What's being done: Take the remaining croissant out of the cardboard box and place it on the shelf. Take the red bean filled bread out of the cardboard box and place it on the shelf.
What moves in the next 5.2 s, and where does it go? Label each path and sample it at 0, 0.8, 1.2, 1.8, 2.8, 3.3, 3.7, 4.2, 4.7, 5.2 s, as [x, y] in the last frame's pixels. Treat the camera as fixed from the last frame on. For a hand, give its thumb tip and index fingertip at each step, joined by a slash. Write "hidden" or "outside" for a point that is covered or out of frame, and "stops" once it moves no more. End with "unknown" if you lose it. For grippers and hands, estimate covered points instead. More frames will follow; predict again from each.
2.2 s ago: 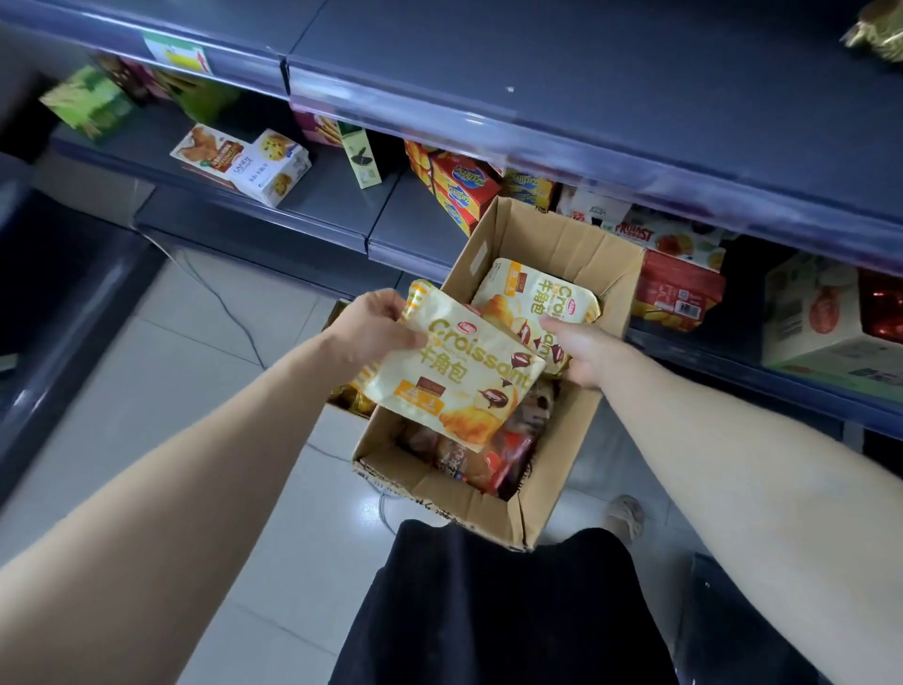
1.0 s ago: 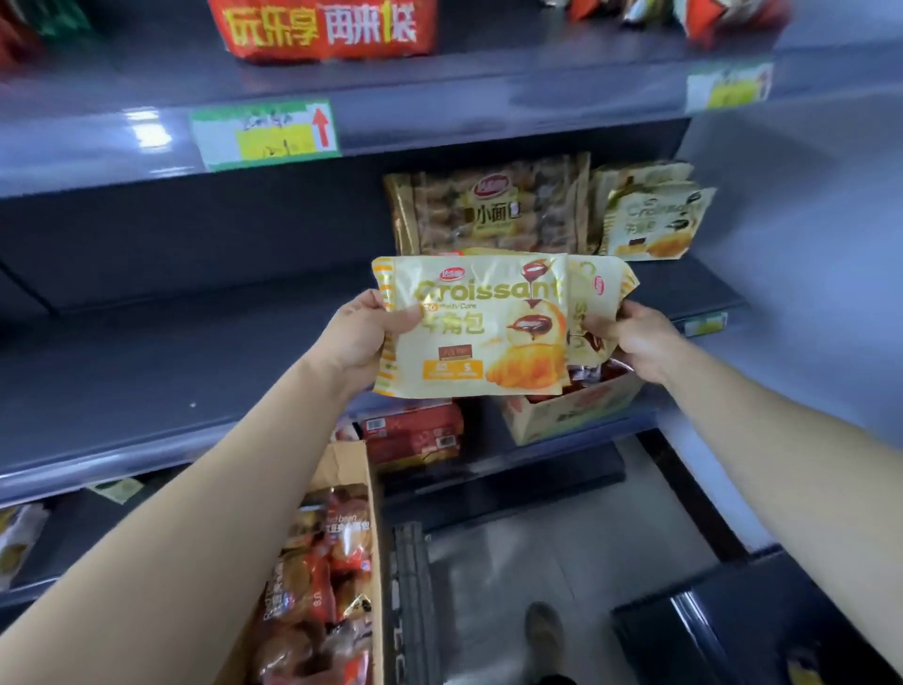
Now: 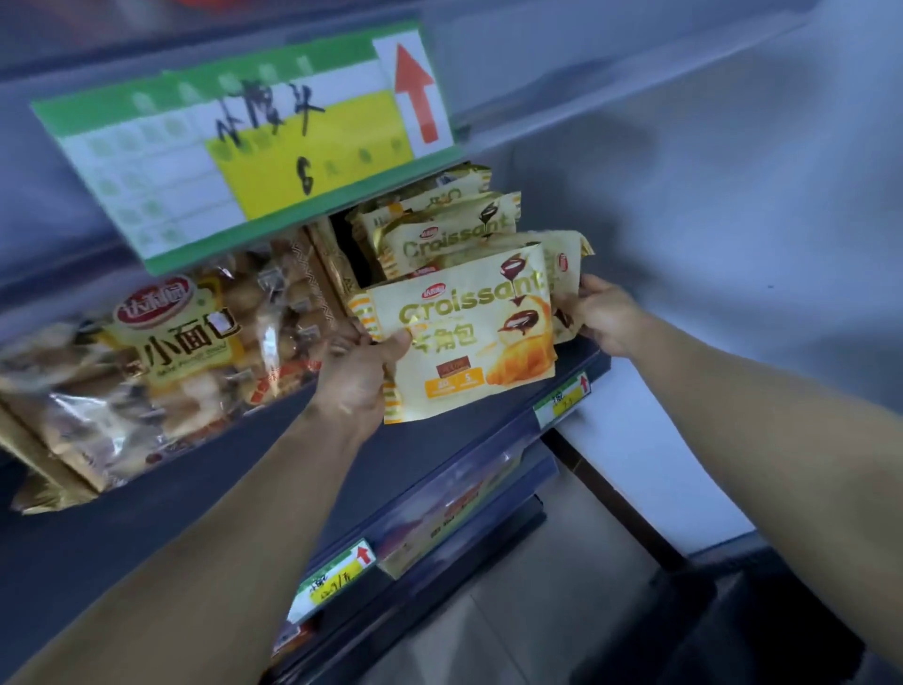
yellow croissant packet: [459, 333] [496, 329] [517, 339] [503, 358] stops
yellow croissant packet: [560, 275] [520, 232] [520, 232] [520, 232] [520, 232] [520, 232] [520, 232] [520, 232] [520, 232] hidden
left hand: [409, 339]/[403, 319] [449, 345]/[421, 355] [475, 368]/[459, 364] [325, 467]/[325, 429] outside outside outside outside unknown
right hand: [548, 297]/[552, 283] [623, 286]/[601, 309] [598, 314]/[580, 336] [514, 393]/[512, 382] outside outside outside outside outside outside

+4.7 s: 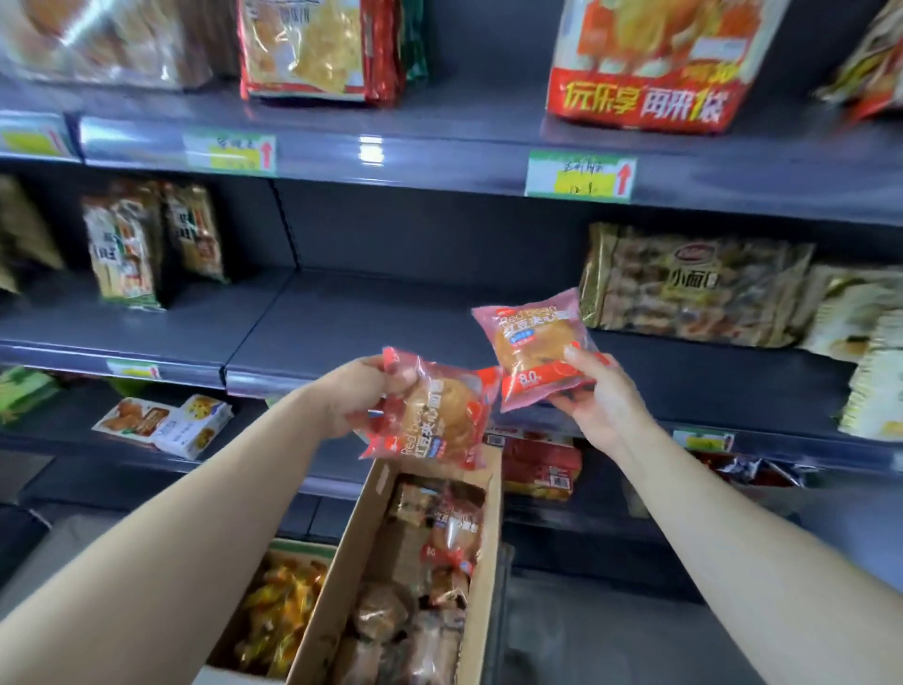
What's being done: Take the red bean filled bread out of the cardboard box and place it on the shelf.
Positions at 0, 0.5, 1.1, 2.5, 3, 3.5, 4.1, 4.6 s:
pink red bean bread packet: [430, 414] [460, 352] [465, 339] hidden [537, 310] stops
pink red bean bread packet: [536, 347] [535, 314] [539, 278] hidden [534, 272] stops
pink red bean bread packet: [454, 531] [454, 531] [454, 531] [454, 531] [454, 531] [451, 525] [435, 546] [467, 414]
left hand: [415, 380]/[420, 382] [452, 325]/[459, 324] [458, 311]/[462, 312] unknown
right hand: [559, 351]/[566, 350] [564, 307]/[561, 289] [548, 274]/[574, 271] [621, 295]/[616, 286] [527, 352]/[515, 343] [440, 525]/[460, 509] [437, 552]/[443, 533] [475, 432]/[482, 398]

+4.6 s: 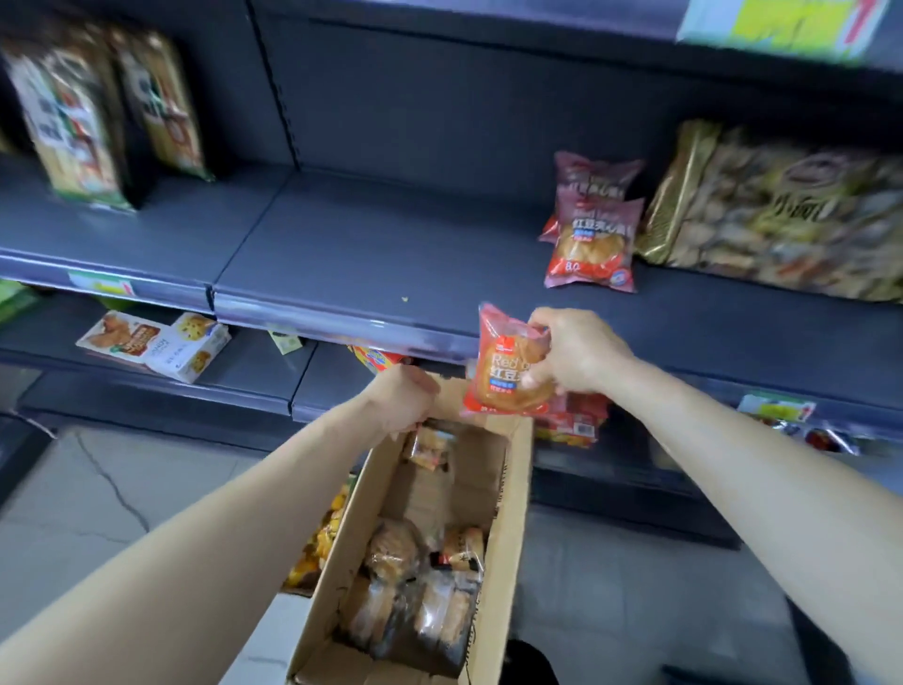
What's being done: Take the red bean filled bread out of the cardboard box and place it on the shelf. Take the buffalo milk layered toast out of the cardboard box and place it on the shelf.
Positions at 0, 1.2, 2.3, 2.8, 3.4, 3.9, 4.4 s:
pink red bean bread packet: [509, 364] [583, 262] stops
clear layered toast packet: [394, 551] [394, 551] [426, 523] [414, 388] [385, 324] [374, 313] [372, 284]
clear layered toast packet: [460, 549] [460, 549] [434, 463] [495, 351] [501, 276] [431, 277] [441, 250]
left hand: [425, 403]/[437, 405] [418, 469]/[423, 461] [392, 494]/[403, 503] [372, 382]/[373, 388] [327, 284]/[372, 306] [387, 298]/[404, 291] [386, 264]/[391, 255]
right hand: [521, 389]/[531, 347] [464, 458]/[455, 446] [429, 459]/[437, 476] [517, 351]/[503, 348] [519, 288]/[499, 264] [448, 290]/[450, 244] [452, 231]/[467, 220]

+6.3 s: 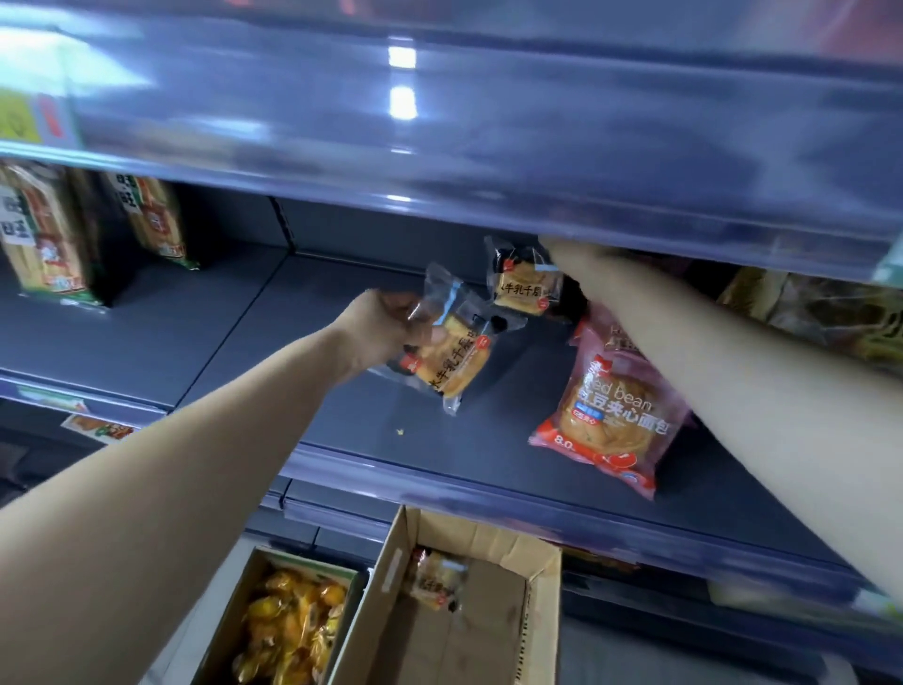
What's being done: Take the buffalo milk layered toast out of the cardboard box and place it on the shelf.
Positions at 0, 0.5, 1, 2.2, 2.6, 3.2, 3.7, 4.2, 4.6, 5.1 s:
clear layered toast packet: [449, 343] [510, 321] [519, 310] hidden hidden [523, 287] stops
clear layered toast packet: hidden hidden hidden outside outside outside [361, 534] [386, 423] [394, 399] [436, 392]
clear layered toast packet: hidden hidden hidden outside outside outside outside [502, 413] [495, 353] [497, 345]
left hand: [445, 339]/[441, 318] [529, 314]/[533, 284] [503, 290]/[505, 272] outside outside outside [323, 604]/[277, 467] [365, 478]/[354, 413] [384, 436]/[372, 392] [424, 415]/[426, 371]

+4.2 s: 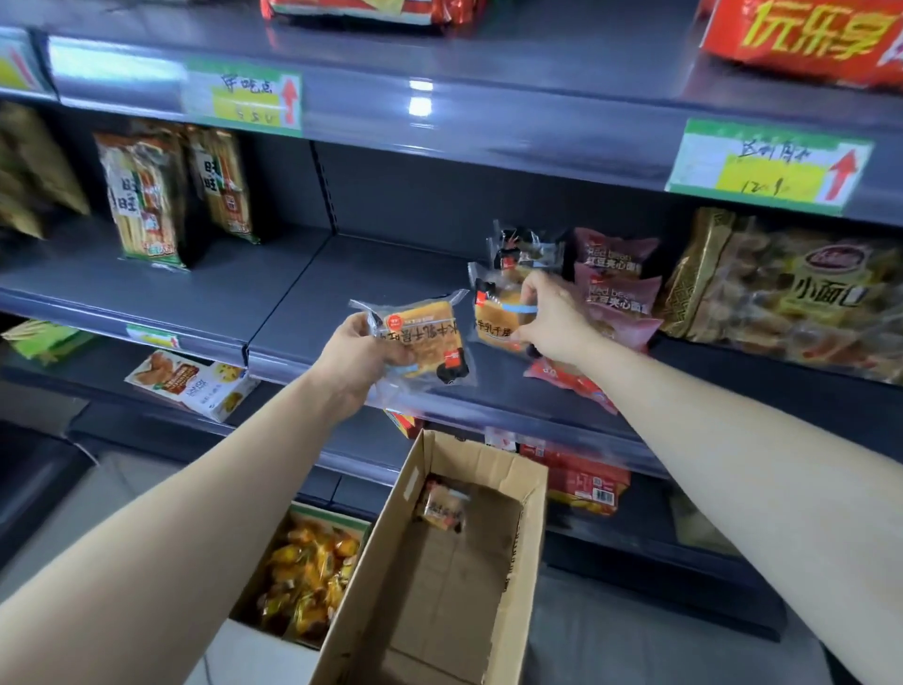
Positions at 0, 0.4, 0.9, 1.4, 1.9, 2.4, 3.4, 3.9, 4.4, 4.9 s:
clear layered toast packet: [420, 339] [425, 328] [456, 327] [466, 324] [514, 336] [510, 326] stops
clear layered toast packet: [504, 311] [501, 288] [502, 283] [522, 266] [522, 266] [503, 289] [510, 279] stops
clear layered toast packet: [443, 506] [443, 506] [443, 506] [443, 506] [443, 506] [443, 506] [446, 514] [475, 464] [485, 350] [487, 348]
left hand: [408, 366]/[400, 327] [418, 349]/[411, 317] [446, 340]/[449, 308] [474, 297]/[491, 282] [529, 312]/[552, 317] [477, 301]/[496, 282] [395, 478]/[416, 478] [413, 396]/[435, 396] [396, 362]/[419, 359] [392, 366]/[417, 359]
right hand: [516, 335]/[526, 304] [531, 310]/[520, 295] [540, 288]/[526, 273] [543, 236]/[530, 231] [559, 261]/[546, 259] [544, 280]/[528, 275] [436, 513]/[444, 511] [481, 470]/[484, 448] [493, 351]/[508, 336] [527, 346]/[529, 316]

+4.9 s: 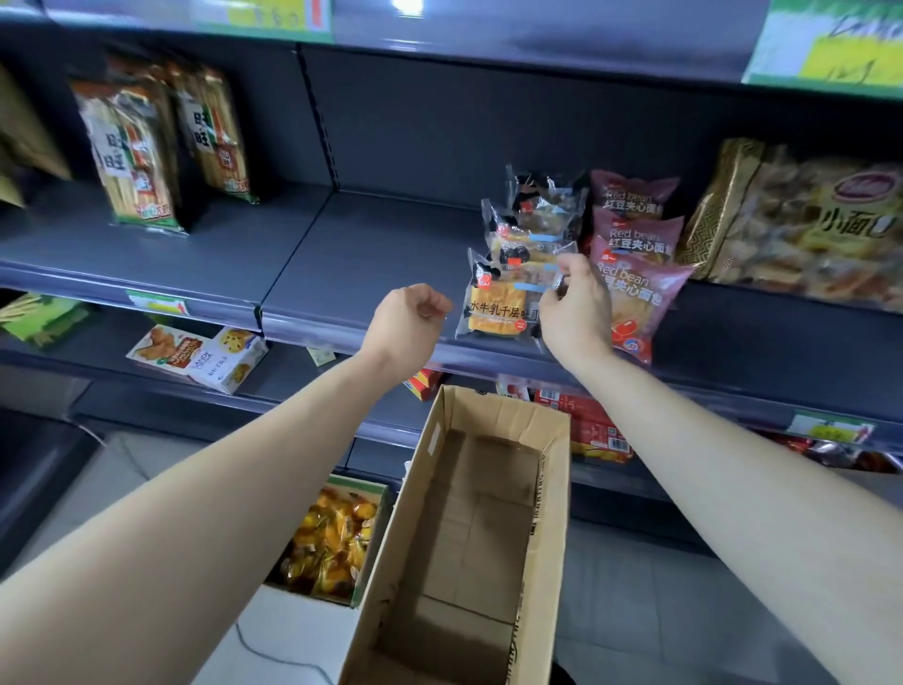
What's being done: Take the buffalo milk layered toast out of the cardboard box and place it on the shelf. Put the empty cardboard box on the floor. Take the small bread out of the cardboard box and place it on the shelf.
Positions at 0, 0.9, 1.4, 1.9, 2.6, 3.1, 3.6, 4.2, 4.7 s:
long brown cardboard box: [466, 551] [470, 547] [390, 586] [162, 674] outside outside [115, 661] stops
green-trimmed box of small breads: [327, 540] [327, 540] [327, 540] [327, 540] [327, 540] [327, 540] [327, 540] [327, 534] [274, 544]
left hand: [421, 314]/[445, 306] [430, 520]/[393, 522] [330, 558]/[274, 590] outside outside outside [191, 576]/[187, 575] [280, 530]/[271, 524] [197, 552]/[208, 546]
right hand: [558, 288]/[558, 257] [515, 545]/[540, 536] [416, 557]/[457, 534] [117, 652]/[206, 589] outside/[26, 637] [100, 660]/[137, 641] [248, 553]/[273, 549] [366, 534]/[381, 531] [341, 522]/[351, 518]

